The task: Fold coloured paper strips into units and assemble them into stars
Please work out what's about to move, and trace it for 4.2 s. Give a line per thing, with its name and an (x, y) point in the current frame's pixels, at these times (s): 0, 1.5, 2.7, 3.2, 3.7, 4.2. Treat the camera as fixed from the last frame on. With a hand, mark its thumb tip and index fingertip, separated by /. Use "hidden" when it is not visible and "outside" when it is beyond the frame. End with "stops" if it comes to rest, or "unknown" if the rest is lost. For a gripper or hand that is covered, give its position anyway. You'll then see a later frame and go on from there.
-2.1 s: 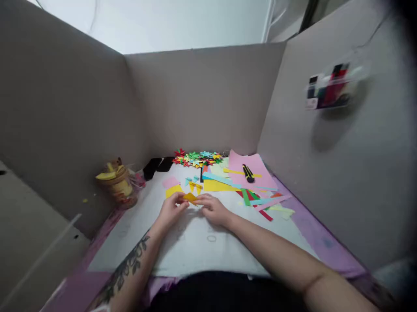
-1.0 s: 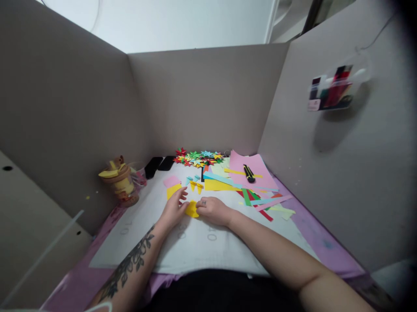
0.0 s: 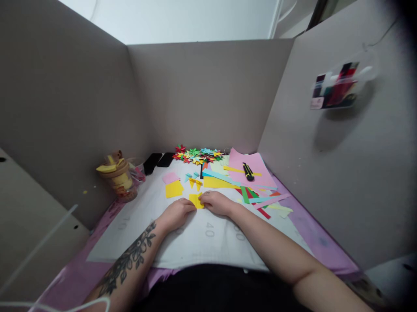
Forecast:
left hand: (189, 211)/(200, 212) (191, 214)/(202, 213) (196, 216)/(201, 218) stops

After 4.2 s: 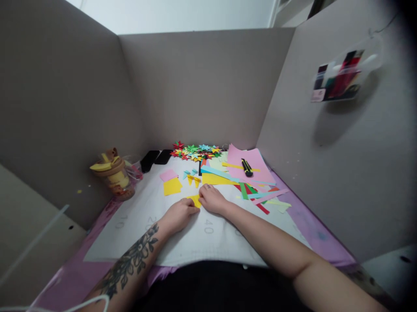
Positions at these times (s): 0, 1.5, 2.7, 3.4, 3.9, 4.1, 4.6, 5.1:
left hand: (196, 212)/(201, 213) (192, 206)/(194, 208) (191, 203)/(192, 205) (190, 203)/(191, 205) (190, 203)/(191, 205) (191, 203)/(192, 206) (186, 199)/(189, 200) (190, 202)/(189, 200)
right hand: (200, 198)/(200, 197) (205, 209)/(197, 212) (206, 210)/(197, 213) (209, 207)/(198, 210) (208, 210)/(195, 212) (207, 210)/(196, 213) (199, 210)/(187, 207) (206, 207)/(201, 211)

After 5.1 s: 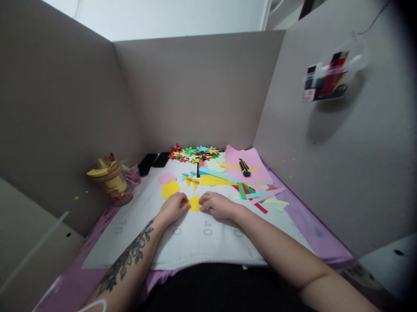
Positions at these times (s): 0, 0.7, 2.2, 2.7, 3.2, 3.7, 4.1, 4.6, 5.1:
left hand: (188, 205)/(187, 203) (187, 194)/(189, 195) (192, 212)/(202, 214) (190, 215)/(200, 217) (190, 215)/(199, 218) (194, 214)/(201, 213) (195, 214)/(198, 216) stops
right hand: (205, 209)/(199, 213) (204, 196)/(200, 198) (200, 206)/(198, 209) (201, 205)/(200, 207) (200, 200)/(201, 203) (199, 200)/(201, 202) (199, 201)/(201, 202) (199, 199)/(203, 196) (205, 204)/(198, 207)

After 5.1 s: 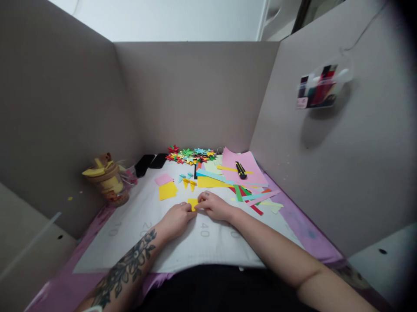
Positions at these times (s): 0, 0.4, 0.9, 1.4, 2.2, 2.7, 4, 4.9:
left hand: (194, 216)/(196, 219) (194, 217)/(197, 220) (182, 208)/(187, 193) (181, 205)/(179, 192) (184, 200)/(183, 194) (184, 208)/(189, 205) (185, 207)/(194, 197) (189, 211)/(194, 213)
right hand: (203, 206)/(195, 209) (206, 199)/(200, 199) (202, 210)/(194, 213) (202, 210)/(194, 212) (202, 210)/(196, 213) (205, 212)/(198, 216) (207, 212)/(198, 216) (204, 213)/(194, 215)

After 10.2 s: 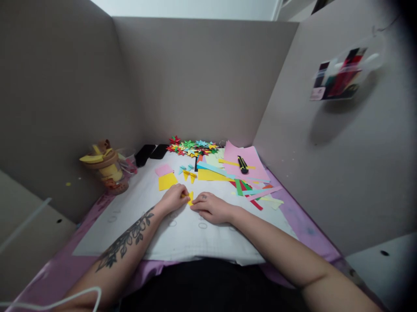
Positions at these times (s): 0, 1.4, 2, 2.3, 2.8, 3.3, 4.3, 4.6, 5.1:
left hand: (188, 198)/(187, 197) (185, 195)/(184, 199) (185, 195)/(185, 198) (185, 195)/(185, 194) (181, 193)/(183, 190) (181, 192)/(183, 190) (182, 201)/(186, 199) (186, 202)/(187, 199) (187, 197)/(185, 199)
right hand: (201, 212)/(191, 211) (201, 214)/(190, 210) (199, 215)/(188, 205) (192, 217)/(185, 205) (182, 217)/(181, 200) (194, 220)/(190, 211) (193, 213)/(189, 203) (193, 207)/(190, 204) (196, 198)/(193, 192)

